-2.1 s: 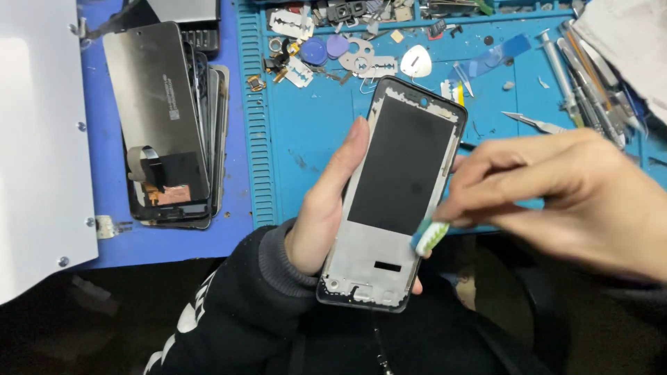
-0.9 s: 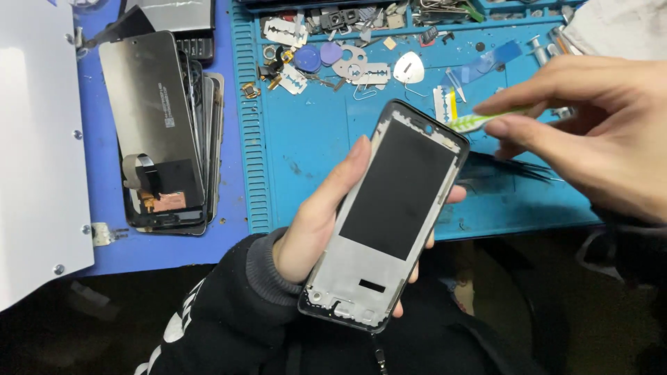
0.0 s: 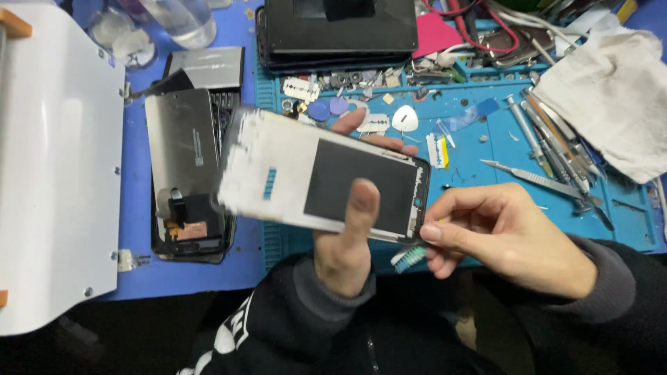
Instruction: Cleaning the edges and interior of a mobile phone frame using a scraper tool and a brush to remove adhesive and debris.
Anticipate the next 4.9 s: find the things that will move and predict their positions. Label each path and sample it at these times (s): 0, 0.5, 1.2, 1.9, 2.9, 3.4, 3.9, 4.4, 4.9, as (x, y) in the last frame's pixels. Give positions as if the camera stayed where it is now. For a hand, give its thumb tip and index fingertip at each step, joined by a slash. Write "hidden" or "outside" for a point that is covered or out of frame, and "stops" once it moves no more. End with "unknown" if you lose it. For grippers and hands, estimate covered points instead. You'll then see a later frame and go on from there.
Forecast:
silver and black phone frame: (325, 177) (260, 176) (263, 173) (266, 167) (271, 178) (268, 175) (300, 185) (268, 195) (193, 219)
green and white toothbrush: (417, 252) (419, 239) (434, 134) (377, 255) (389, 225) (437, 145) (385, 177) (389, 202) (546, 182)
left hand: (364, 186)/(355, 116) (262, 183)/(317, 141) (277, 184)/(318, 145) (277, 189)/(320, 145) (283, 190)/(323, 148) (278, 194)/(322, 149) (341, 201)/(348, 157) (311, 209)/(323, 160) (197, 239)/(248, 181)
right hand: (433, 231)/(425, 236) (431, 246)/(428, 214) (448, 151)/(443, 146) (408, 232)/(395, 222) (412, 215)/(399, 205) (458, 164)/(449, 160) (401, 190)/(402, 176) (411, 215)/(409, 203) (561, 197)/(556, 182)

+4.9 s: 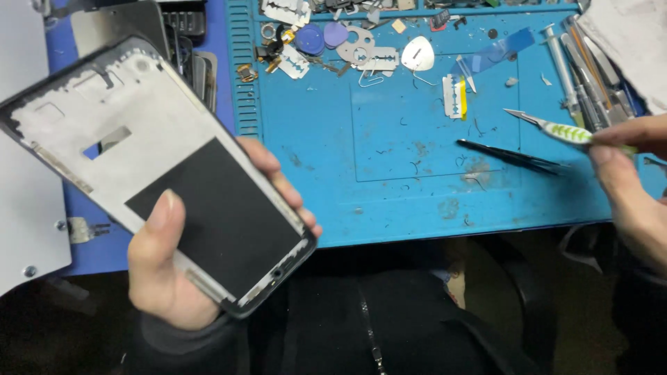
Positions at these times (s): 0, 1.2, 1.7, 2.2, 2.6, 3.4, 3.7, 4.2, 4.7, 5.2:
silver and black phone frame: (167, 177) (281, 190) (254, 186) (238, 185) (221, 151) (213, 158) (215, 157) (214, 166) (208, 168) (223, 170)
white cloth: (628, 50) (628, 50) outside (534, 203) (535, 196) (525, 222) (395, 174) (352, 151) (342, 124) (421, 139)
left hand: (174, 204)/(238, 128) (294, 205)/(346, 173) (256, 186)/(320, 155) (245, 186)/(310, 151) (239, 168)/(309, 129) (224, 166)/(286, 122) (225, 161)/(286, 118) (213, 170)/(273, 118) (210, 175)/(273, 124) (226, 183)/(284, 128)
right hand: (597, 154)/(593, 136) outside outside (533, 188)/(574, 198) (535, 225)/(519, 184) (564, 256)/(514, 239) (469, 187)/(441, 183) (433, 187)/(395, 186) (444, 162)/(398, 161) (531, 149)/(455, 106)

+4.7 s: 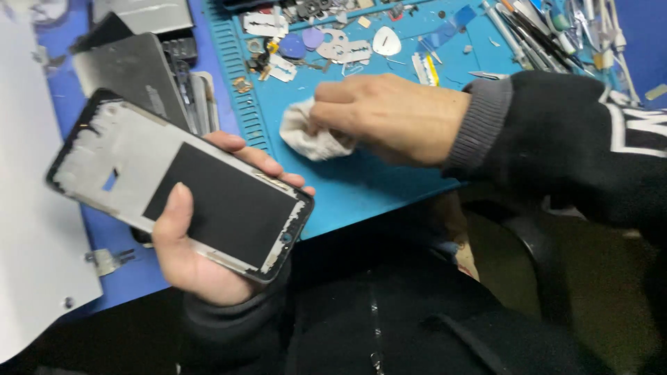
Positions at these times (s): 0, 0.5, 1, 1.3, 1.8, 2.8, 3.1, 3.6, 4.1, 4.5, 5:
silver and black phone frame: (181, 187) (195, 185) (207, 184) (208, 182) (216, 181) (219, 183) (214, 188) (202, 182) (191, 182) (200, 181) (195, 174)
white cloth: (313, 132) (411, 126) (560, 118) (524, 134) (564, 71) (567, 101) (655, 235) (593, 189) (593, 232) (497, 195) (564, 215)
silver scalpel: (488, 76) (488, 76) (488, 76) (488, 76) (545, 29) (577, 19) stops
left hand: (184, 193)/(237, 138) (199, 196)/(247, 139) (210, 193)/(258, 138) (213, 190)/(258, 141) (228, 191)/(265, 148) (223, 190)/(265, 145) (216, 193)/(256, 150) (215, 194)/(259, 146) (207, 195)/(253, 142) (210, 195)/(254, 140) (208, 188)/(253, 135)
right hand: (408, 147)/(366, 154) (482, 120)/(405, 94) (625, 131)/(564, 112) (527, 163)/(535, 103) (577, 79)/(568, 52) (595, 114)/(549, 94) (656, 218)/(608, 231) (612, 197)/(588, 194) (599, 233)/(571, 235) (544, 180)/(482, 170) (546, 177)/(520, 177)

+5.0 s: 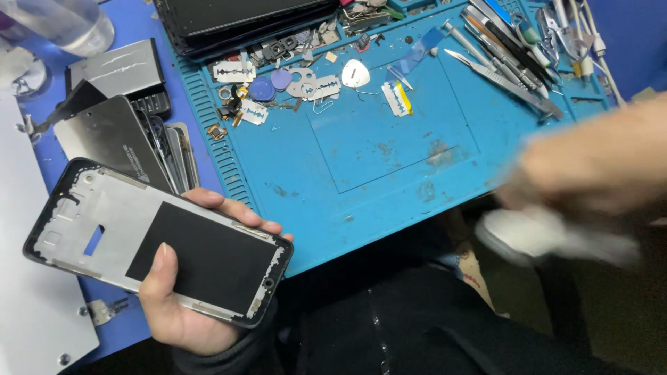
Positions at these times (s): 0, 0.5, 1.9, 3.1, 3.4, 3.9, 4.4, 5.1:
silver and black phone frame: (157, 243) (164, 248) (168, 255) (187, 260) (180, 257) (177, 258) (173, 250) (174, 252)
white cloth: (542, 235) (533, 107) (512, 134) (512, 134) (512, 134) (512, 134) (492, 134) (531, 140)
translucent blue plastic strip: (419, 51) (419, 51) hidden (463, 39) outside hidden hidden hidden
left hand: (169, 256)/(214, 196) (173, 257)/(219, 200) (178, 259)/(222, 204) (191, 257)/(235, 206) (193, 262)/(234, 209) (189, 265)/(231, 211) (185, 254)/(225, 204) (187, 258)/(227, 206)
right hand: (522, 196)/(496, 199) (518, 131)/(509, 34) (341, 74)/(337, 48) (477, 42)/(470, 18) outside (552, 74)/(552, 21) (538, 142)/(482, 113) (462, 199)/(452, 165)

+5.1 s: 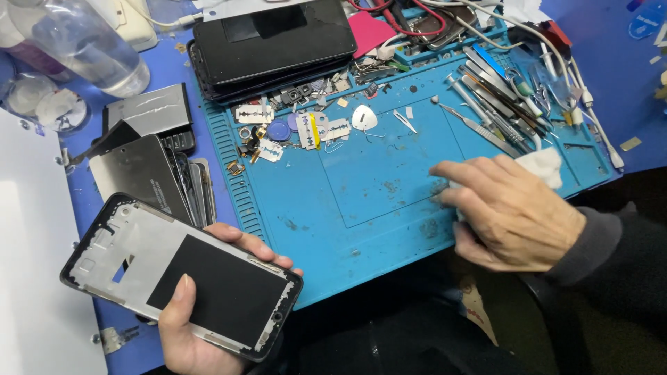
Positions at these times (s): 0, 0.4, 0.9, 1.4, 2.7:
white cloth: (526, 175) (475, 194) (447, 175) (447, 175) (491, 190)
right hand: (462, 228)/(451, 194) (458, 221)/(449, 180) (452, 179)/(426, 148) (448, 178)/(430, 150) (520, 196)/(474, 206)

